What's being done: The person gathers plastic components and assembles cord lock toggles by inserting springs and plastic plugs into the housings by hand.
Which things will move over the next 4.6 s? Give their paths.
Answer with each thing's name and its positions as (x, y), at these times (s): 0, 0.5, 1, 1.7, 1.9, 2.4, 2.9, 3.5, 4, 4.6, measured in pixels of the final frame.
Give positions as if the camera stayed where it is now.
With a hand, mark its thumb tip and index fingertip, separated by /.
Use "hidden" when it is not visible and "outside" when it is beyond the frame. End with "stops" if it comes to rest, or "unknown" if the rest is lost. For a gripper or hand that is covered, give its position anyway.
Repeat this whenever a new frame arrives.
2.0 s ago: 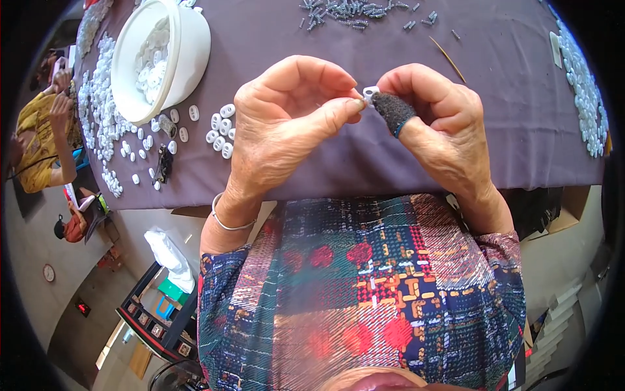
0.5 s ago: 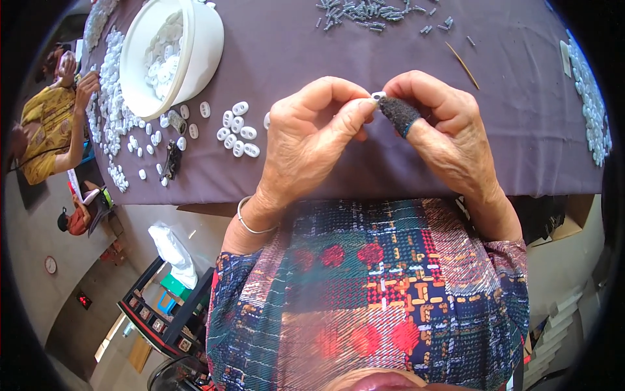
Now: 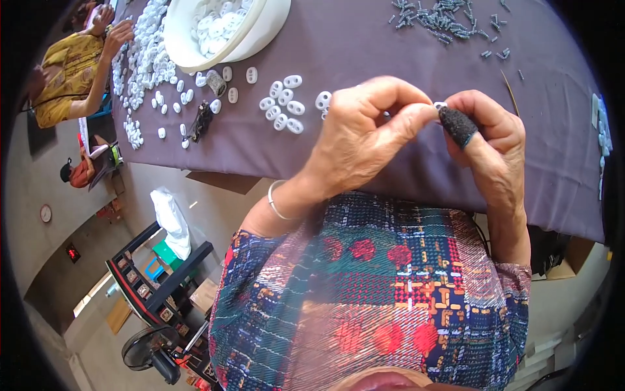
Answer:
small white plastic plug: (440, 108) (449, 102) (449, 104) (443, 110) (443, 108) (439, 108) (433, 112) stops
small metal spring: hidden (437, 101) (436, 102) (431, 109) (430, 108) (426, 108) (422, 113) (422, 115) hidden hidden
white oval toggle housing: (323, 100) (323, 100) (348, 62) (366, 54) (385, 56) (424, 102) (424, 110) (429, 114) (433, 113) hidden
left hand: (421, 108)/(420, 101) (322, 104)/(310, 95) (322, 67)/(327, 59) (362, 59)/(354, 45) (378, 62)/(374, 44) (404, 97)/(402, 86) (406, 105)/(403, 95) (412, 111)/(408, 101) (417, 111)/(413, 101) unknown
right hand: (454, 122)/(445, 112) (470, 120)/(452, 105) (462, 114)/(453, 104) (456, 122)/(451, 112) (459, 127)/(452, 111) (458, 121)/(448, 112) (454, 128)/(446, 115) (452, 132)/(442, 117) (450, 124)/(443, 116) (458, 126)/(442, 117)

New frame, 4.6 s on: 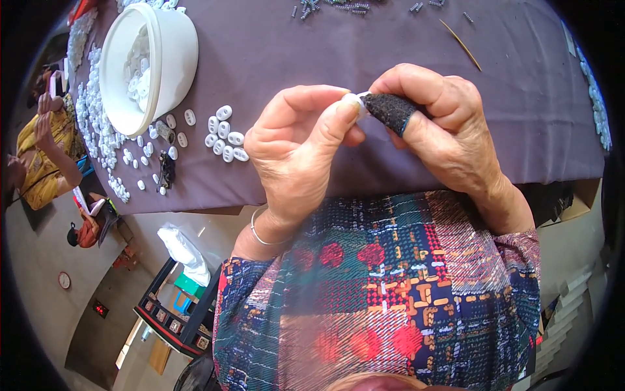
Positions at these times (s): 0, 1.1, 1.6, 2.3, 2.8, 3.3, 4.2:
small white plastic plug: (363, 99) (364, 105) (366, 112) hidden hidden hidden hidden
white oval toggle housing: hidden (361, 106) (363, 112) (361, 120) (359, 121) (358, 117) (360, 114)
right hand: (400, 104)/(378, 100) (365, 120)/(372, 95) (381, 128)/(380, 107) (368, 135)/(376, 119) (364, 134)/(371, 118) (368, 131)/(368, 111) (382, 134)/(365, 105)

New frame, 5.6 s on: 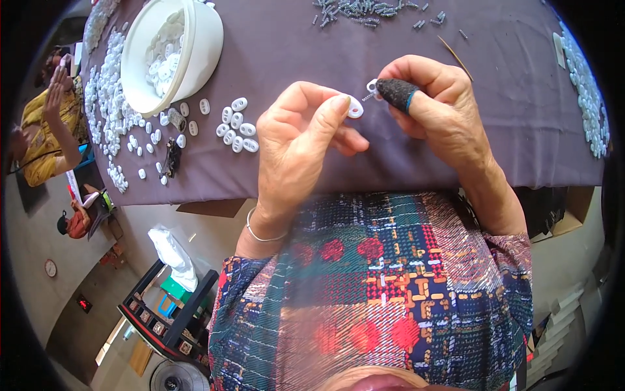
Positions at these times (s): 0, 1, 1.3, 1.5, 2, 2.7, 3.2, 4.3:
small white plastic plug: (375, 88) (379, 99) (385, 89) (392, 83) (388, 84) (380, 100) (377, 93) (365, 102)
small metal spring: (367, 97) (374, 98) (377, 99) (381, 91) (378, 92) (370, 108) (367, 102) hidden
white oval toggle housing: (352, 107) (318, 70) stops
white oval toggle housing: (239, 104) (239, 104) (239, 104) (239, 104) (255, 97) (279, 89) (347, 105) (357, 111)
left hand: (342, 96)/(343, 101) (370, 117)/(360, 110) (319, 107)/(299, 96) (240, 108)/(222, 106) (286, 83)/(279, 82) (279, 92)/(272, 82) (335, 104)/(337, 96) (350, 113)/(346, 105)
right hand: (388, 86)/(381, 87) (394, 106)/(384, 100) (393, 97)/(388, 94) (403, 88)/(393, 81) (402, 91)/(392, 80) (396, 103)/(389, 96) (400, 109)/(386, 93) (389, 108)/(379, 101)

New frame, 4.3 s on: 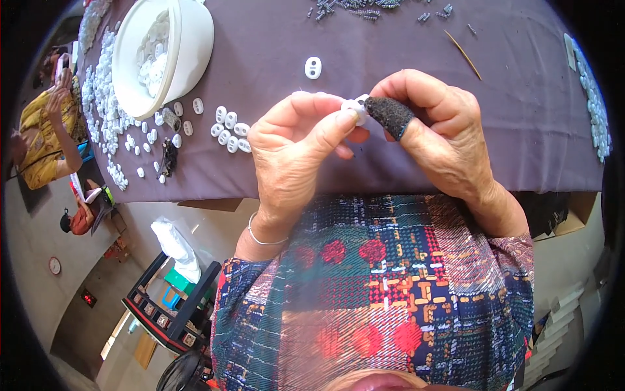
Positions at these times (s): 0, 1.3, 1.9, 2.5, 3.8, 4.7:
left hand: (347, 114)/(343, 105) (350, 107)/(346, 99) (347, 109)/(349, 102) (352, 119)/(352, 114) (352, 116)/(351, 108) (354, 110)/(353, 102)
right hand: (389, 108)/(378, 100) (388, 111)/(373, 97) (368, 128)/(371, 91) (366, 134)/(371, 106) (366, 135)/(368, 101) (384, 135)/(371, 96)

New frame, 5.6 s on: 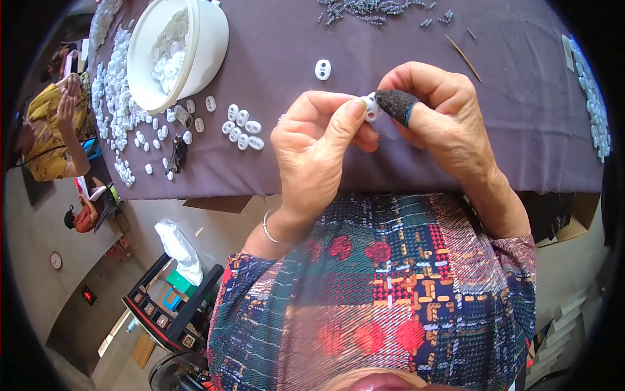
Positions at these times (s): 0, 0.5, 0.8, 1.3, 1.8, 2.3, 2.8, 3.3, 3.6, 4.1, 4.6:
small white plastic plug: (374, 99) (380, 85) (382, 82) (373, 95) (387, 80) (377, 96) (376, 97) (372, 86) (374, 96) (381, 98) (347, 60)
small metal spring: hidden (372, 96) (373, 88) (366, 101) (376, 86) (368, 104) (367, 103) (363, 92) (364, 103) (371, 104) (337, 67)
white oval toggle housing: (369, 109) (359, 106) (311, 91) (281, 86) stops
white oval toggle housing: hidden hidden (321, 127) (321, 127) (321, 127) (321, 127) (321, 127) (321, 127) (328, 126) (321, 122) (293, 105)
left hand: (356, 103)/(358, 104) (349, 100)/(349, 101) (310, 86)/(302, 81) (358, 106)/(355, 99) (270, 95)/(263, 93) (297, 140)/(282, 143) (304, 142)/(294, 149) (307, 139)/(293, 140) (339, 133)/(325, 121) (326, 121)/(322, 116) (285, 99)/(306, 98)
right hand: (392, 98)/(382, 97) (402, 87)/(387, 83) (394, 80)/(385, 83) (389, 97)/(379, 96) (402, 93)/(386, 83) (386, 100)/(380, 98) (386, 102)/(379, 99) (386, 93)/(376, 88) (386, 102)/(378, 102) (388, 97)/(385, 102) (354, 58)/(349, 62)

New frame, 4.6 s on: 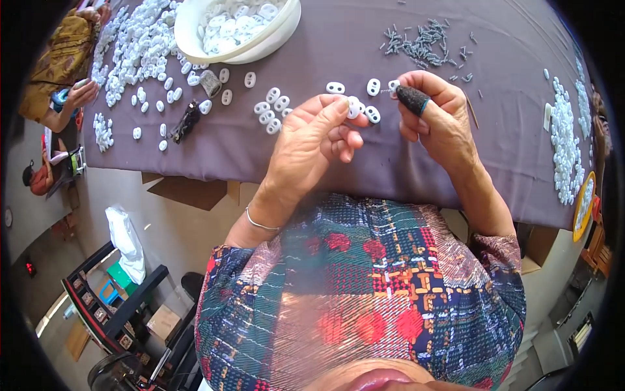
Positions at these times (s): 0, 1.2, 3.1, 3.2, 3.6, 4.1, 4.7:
small white plastic plug: (394, 88) (398, 93) (381, 127) stops
white oval toggle housing: (353, 108) (359, 130) hidden hidden (378, 126) stops
left hand: (337, 101)/(351, 107) (357, 139)/(355, 125) unknown
right hand: (403, 89)/(394, 90) (410, 97)/(398, 94) (401, 141)/(391, 130) (400, 140)/(391, 129) (395, 136)/(391, 129) (391, 136)/(386, 131) (395, 131)/(386, 126)

